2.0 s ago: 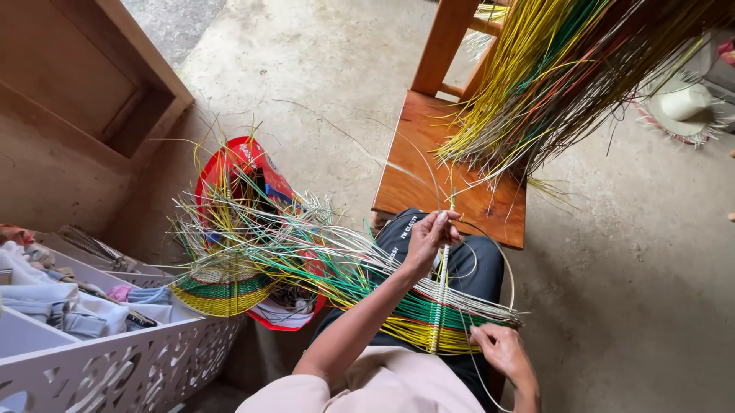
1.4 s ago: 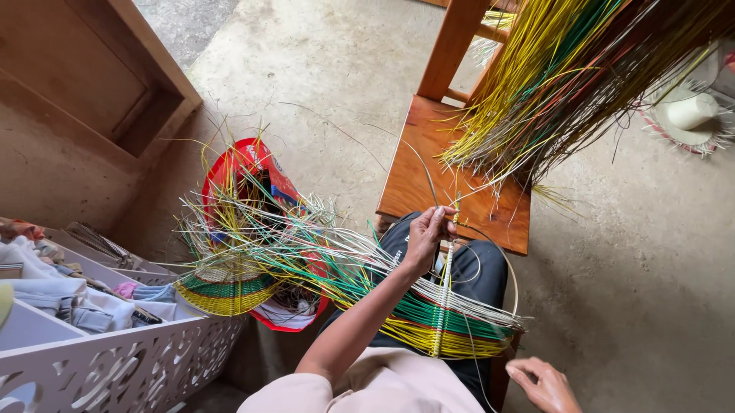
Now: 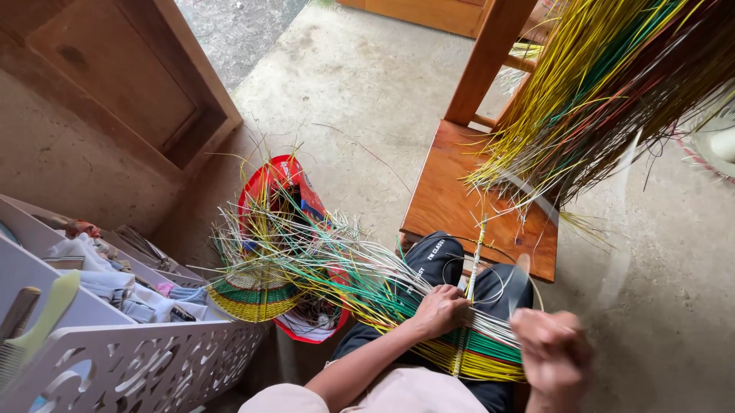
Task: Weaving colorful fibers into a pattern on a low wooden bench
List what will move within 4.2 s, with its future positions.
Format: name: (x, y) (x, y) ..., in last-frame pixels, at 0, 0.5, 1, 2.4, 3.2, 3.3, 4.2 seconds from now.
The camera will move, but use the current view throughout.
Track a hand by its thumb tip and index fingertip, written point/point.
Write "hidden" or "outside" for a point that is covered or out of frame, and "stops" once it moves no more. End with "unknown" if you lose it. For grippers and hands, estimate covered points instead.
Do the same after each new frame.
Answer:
pale fiber strand: (505, 318) (593, 355) (500, 298) (456, 310) hidden hidden hidden
left hand: (469, 326)/(472, 304) (469, 324)/(469, 307) (463, 303)/(460, 304) (442, 309)/(442, 308) (340, 265)/(333, 273) (354, 260)/(351, 259) (481, 276)/(482, 279)
right hand: (553, 336)/(546, 336) (716, 399)/outside (517, 303)/(516, 295) (469, 324)/(467, 325) (506, 274)/(502, 274) (513, 254)/(508, 253) (544, 339)/(540, 337)

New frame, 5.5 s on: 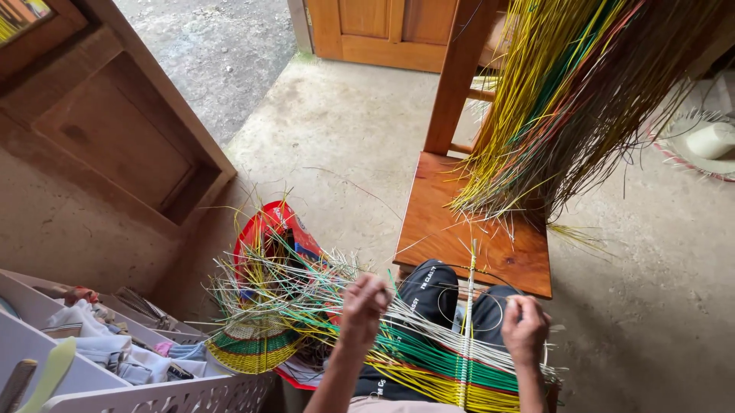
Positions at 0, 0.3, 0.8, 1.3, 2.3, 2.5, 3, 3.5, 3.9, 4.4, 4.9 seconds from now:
pale fiber strand: (446, 301) (448, 295) (469, 308) (551, 317) (495, 292) (492, 296) (460, 278) (501, 334) (480, 314) (480, 347) (477, 350)
left hand: (382, 284)/(382, 287) (276, 259)/(279, 260) (460, 316)/(463, 321) (343, 266)/(346, 271) (365, 253)/(372, 259) (468, 302)/(471, 306) (427, 266)/(430, 267) (501, 350)/(500, 352) (459, 341)/(463, 339) (458, 348)/(462, 351) (458, 348)/(464, 350)
right hand: (516, 301)/(512, 301) (615, 340)/(610, 333) (482, 306)/(471, 305) (723, 362)/(703, 354) (679, 328)/(688, 317) (526, 318)/(528, 300) (551, 354)/(556, 337) (491, 296)/(485, 296) (494, 317)/(490, 311) (497, 352)/(492, 349) (494, 352)/(489, 349)

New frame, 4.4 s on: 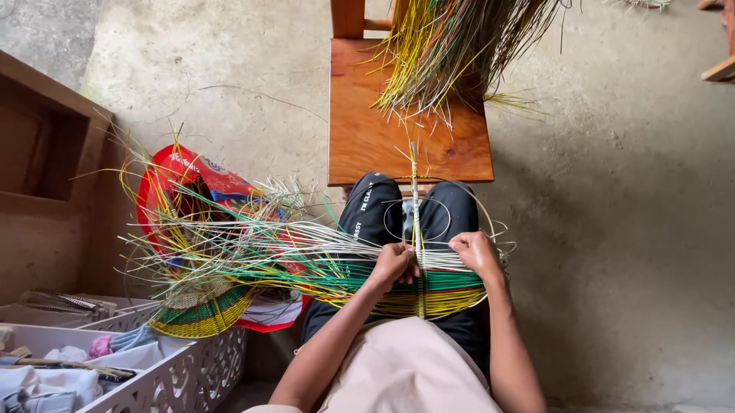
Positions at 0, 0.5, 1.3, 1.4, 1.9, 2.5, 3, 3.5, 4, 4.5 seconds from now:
pale fiber strand: (434, 242) (432, 247) (430, 246) (429, 247) (427, 246) (408, 241) (414, 241) (415, 241) (416, 238) (405, 230)
left hand: (414, 250)/(418, 250) (414, 250)/(420, 250) (420, 244)/(419, 247) (419, 244)/(418, 246) (414, 244)/(415, 246) (412, 244)/(414, 241) (414, 240)/(415, 244) (408, 244)/(416, 244) (410, 237)/(409, 238) (350, 197)/(352, 189)
right hand: (451, 242)/(446, 240) (448, 244)/(442, 242) (442, 245)/(437, 246) (443, 245)/(439, 245) (439, 246)/(435, 243) (414, 237)/(413, 239) (420, 240)/(420, 245) (420, 241)/(421, 245) (424, 239)/(425, 245) (421, 234)/(425, 241)

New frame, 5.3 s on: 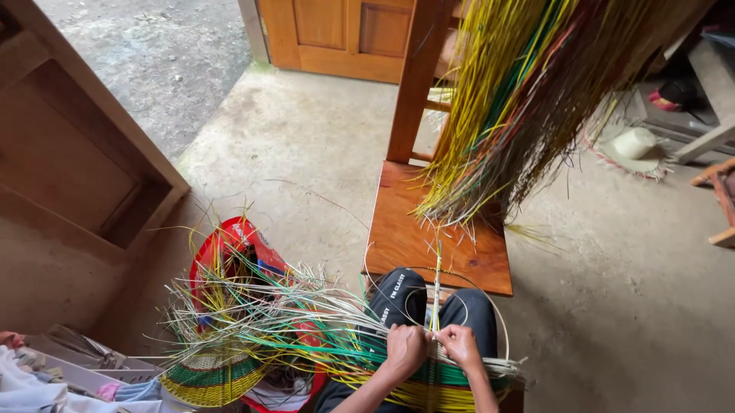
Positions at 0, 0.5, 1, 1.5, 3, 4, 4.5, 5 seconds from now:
pale fiber strand: (432, 333) (434, 338) (434, 343) (418, 327) (425, 333) (612, 412) (487, 327) (482, 307)
left hand: (430, 331)/(420, 341) (430, 337)/(423, 342) (431, 335)/(424, 343) (403, 295)/(392, 292) (399, 290)/(402, 299) (458, 323)/(454, 330) (477, 345)/(471, 356) (492, 301)/(500, 295)
right hand: (434, 330)/(438, 341) (441, 342)/(439, 345) (438, 347)/(436, 348) (435, 344)/(437, 352) (456, 359)/(454, 363) outside (491, 323)/(483, 325) (481, 334)/(473, 337)

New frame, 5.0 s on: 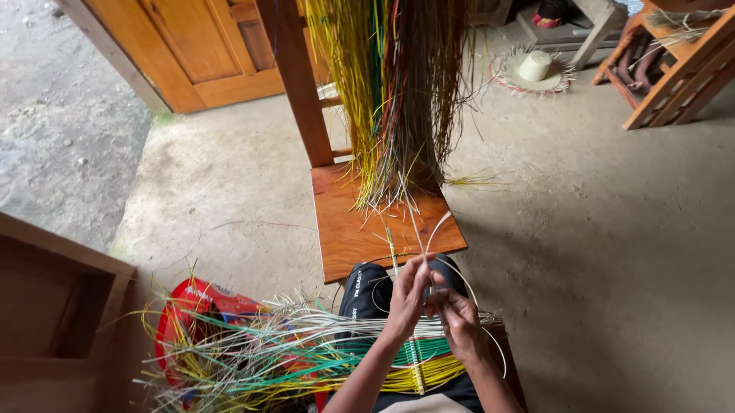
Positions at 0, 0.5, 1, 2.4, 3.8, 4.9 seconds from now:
yellow, green and white fiber weaving: (413, 351) (413, 351) (413, 351) (414, 353) (412, 367) (409, 354)
pale fiber strand: (426, 275) (415, 278) (430, 256) (464, 318) (421, 324) hidden
left hand: (428, 268)/(436, 259) (403, 229)/(414, 236) (425, 240)/(436, 252) (421, 333)/(398, 310) (406, 337)/(403, 342) (248, 350)/(236, 351)
right hand: (436, 299)/(431, 305) (424, 321)/(417, 335) (426, 293)/(421, 275) (509, 298)/(495, 305) (419, 335)/(420, 337) (414, 240)/(414, 240)

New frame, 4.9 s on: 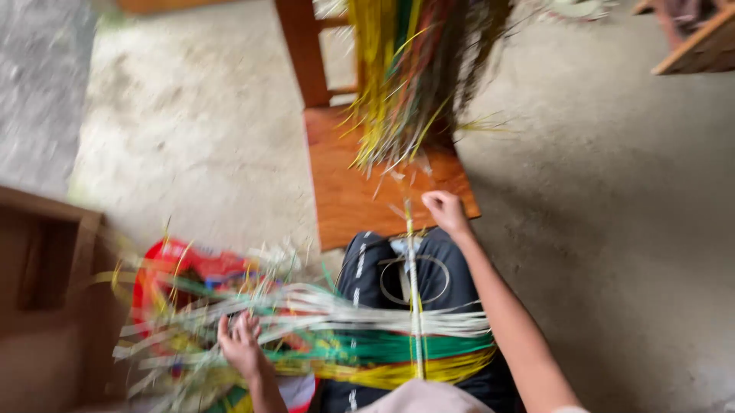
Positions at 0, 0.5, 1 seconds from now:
pale fiber strand: hidden (426, 142) (445, 284)
left hand: (239, 319)/(225, 318) (306, 280)/(306, 271) (438, 283)/(441, 277)
right hand: (424, 201)/(422, 201) (415, 162)/(412, 164) (462, 297)/(461, 305)

